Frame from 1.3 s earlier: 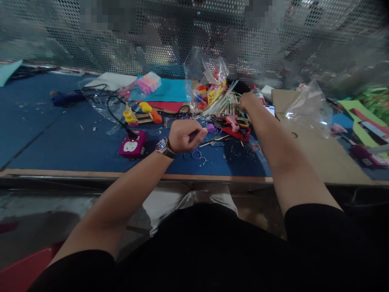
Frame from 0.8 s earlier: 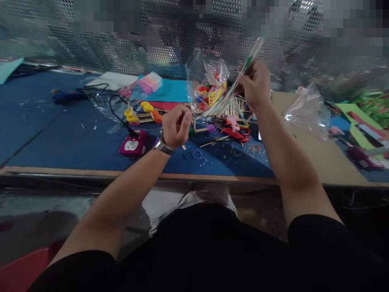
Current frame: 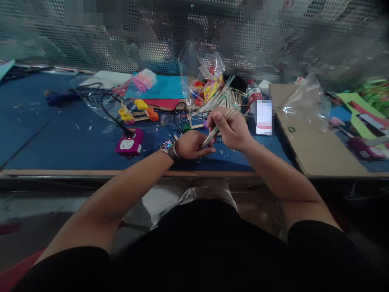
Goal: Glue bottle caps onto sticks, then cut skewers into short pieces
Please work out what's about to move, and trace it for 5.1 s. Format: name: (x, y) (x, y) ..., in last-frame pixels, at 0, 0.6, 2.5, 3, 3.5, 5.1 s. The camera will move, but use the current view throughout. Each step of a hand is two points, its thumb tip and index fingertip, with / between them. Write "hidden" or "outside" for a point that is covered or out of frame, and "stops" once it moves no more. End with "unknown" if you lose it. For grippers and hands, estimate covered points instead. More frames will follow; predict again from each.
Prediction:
long wooden chopstick: (216, 130) (205, 139) hidden hidden hidden hidden
clear and green chopstick wrapper: (218, 128) (206, 137) (219, 144) (218, 150) (211, 154) (233, 122)
left hand: (215, 152)/(207, 150) (215, 150)/(207, 152) (191, 148)/(242, 135) (200, 168)/(231, 138) (185, 165)/(227, 138) (205, 146)/(204, 116)
right hand: (214, 114)/(209, 128) (206, 116)/(201, 136) (210, 149)/(199, 142) (207, 148)/(196, 140) (208, 163)/(194, 150) (221, 126)/(223, 144)

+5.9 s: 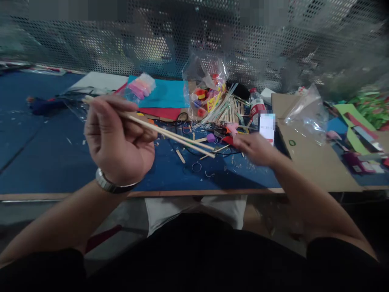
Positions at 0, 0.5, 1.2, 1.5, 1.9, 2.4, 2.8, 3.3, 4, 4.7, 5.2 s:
long wooden chopstick: (152, 130) (226, 165) (234, 192) (233, 195) (236, 190) (219, 154) (227, 159) (225, 156) (230, 150) (232, 153) (231, 155)
long wooden chopstick: (152, 127) (227, 163) (229, 192) (232, 194) (235, 189) (218, 153) (214, 146) (204, 155) (230, 142) (227, 146) (224, 147)
short flat popsicle stick: (181, 156) (181, 156) (181, 156) (181, 156) (188, 153) (199, 150) hidden hidden (220, 157) (215, 159) (211, 161)
left hand: (103, 91)/(139, 112) (204, 190)/(211, 189) (202, 211)/(209, 212) (201, 214)/(212, 215) (198, 208)/(212, 210) (195, 179)/(210, 173) (196, 172)/(213, 163) (199, 182)/(212, 173) (196, 171)/(202, 172) (200, 177)/(207, 172) (200, 167)/(201, 158)
right hand: (230, 139)/(237, 148) (231, 121)/(227, 113) (209, 162)/(207, 159) (202, 168)/(193, 163) (181, 161)/(170, 154) (202, 153)/(200, 153) (215, 170)/(206, 158) (217, 169)/(202, 149) (235, 139)/(226, 148) (229, 147)/(220, 155) unknown

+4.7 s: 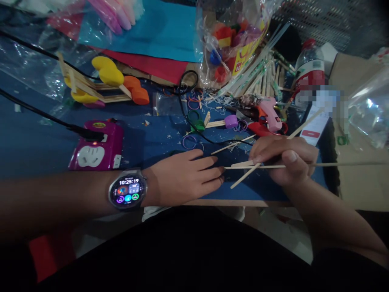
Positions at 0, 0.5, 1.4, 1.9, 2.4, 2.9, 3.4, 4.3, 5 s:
long wooden chopstick: (284, 165) (280, 167) (273, 169) (267, 152) (241, 186) stops
long wooden chopstick: (277, 148) (269, 150) (257, 153) (331, 123) (292, 110) hidden hidden hidden hidden
short flat popsicle stick: (243, 165) (236, 166) (225, 169) (226, 166) (221, 181) (220, 178) stops
red utility knife: (260, 131) (260, 131) (260, 131) (260, 131) (260, 131) (260, 131) (260, 131) (270, 134) (282, 111)
small pink glue gun: (270, 114) (270, 114) (270, 114) (270, 114) (270, 114) (270, 112) (272, 105) (274, 111) (274, 111)
left hand: (211, 182)/(222, 174) (214, 170)/(215, 153) (215, 172)/(207, 173) (215, 168)/(205, 174) (212, 176)/(203, 180) (211, 174)/(201, 178) stops

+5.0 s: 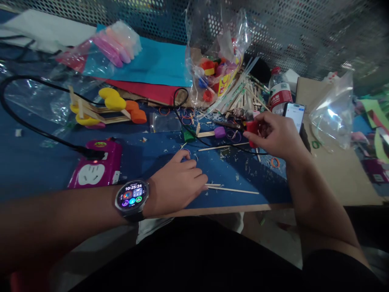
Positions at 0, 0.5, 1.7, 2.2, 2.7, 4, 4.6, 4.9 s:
long wooden chopstick: (232, 191) (226, 174) (210, 174) (216, 170) (218, 171) (214, 179) (214, 179) (213, 175)
short flat popsicle stick: (213, 185) (208, 169) (211, 171) (216, 167) (219, 168) (216, 175) (216, 176) (215, 172)
red utility knife: (252, 128) (240, 151) (233, 162) (238, 158) (243, 162) (232, 189) (231, 189) (226, 182)
left hand: (207, 184)/(196, 187) (201, 167)/(192, 173) (212, 175)/(206, 175) (223, 208)/(201, 183) (222, 215)/(212, 175) (204, 174)/(210, 179) (203, 174)/(209, 179) (200, 173)/(206, 177)
right hand: (244, 134)/(251, 126) (233, 157)/(229, 151) (217, 179)/(222, 165) (221, 174)/(227, 162) (226, 176)/(228, 162) (224, 182)/(219, 178) (225, 181)/(219, 182) (225, 175)/(217, 176)

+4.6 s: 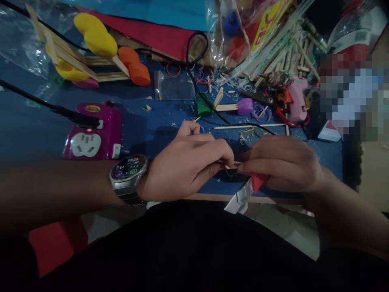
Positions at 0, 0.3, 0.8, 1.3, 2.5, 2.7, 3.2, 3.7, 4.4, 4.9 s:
long wooden chopstick: (232, 167) (231, 161) (225, 157) stops
short flat popsicle stick: (236, 163) (234, 158) (225, 151) stops
red utility knife: (255, 183) (248, 173) (243, 163) stops
left hand: (220, 159)/(227, 167) (215, 156)/(222, 162) (212, 158)/(220, 147) (211, 157)/(221, 150) (216, 153)/(213, 151) (211, 150)/(212, 152) (210, 155)/(211, 155) (211, 157)/(213, 156) (214, 154)/(214, 153) (212, 157)/(214, 157)
right hand: (247, 171)/(239, 170) (246, 163)/(236, 162) (246, 156)/(235, 157) (251, 156)/(239, 157) (252, 158)/(237, 156) (251, 158)/(236, 157) (251, 157)/(236, 155) stops

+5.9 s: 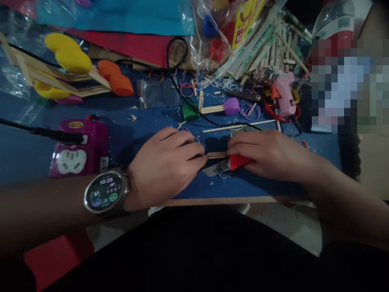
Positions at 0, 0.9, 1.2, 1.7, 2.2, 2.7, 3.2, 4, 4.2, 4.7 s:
left hand: (202, 161)/(206, 160) (201, 160)/(205, 157) (202, 160)/(204, 160) (202, 161)/(205, 160) (203, 160)/(203, 156) (203, 162)/(210, 155) (201, 163)/(216, 159) (203, 166)/(214, 163) stops

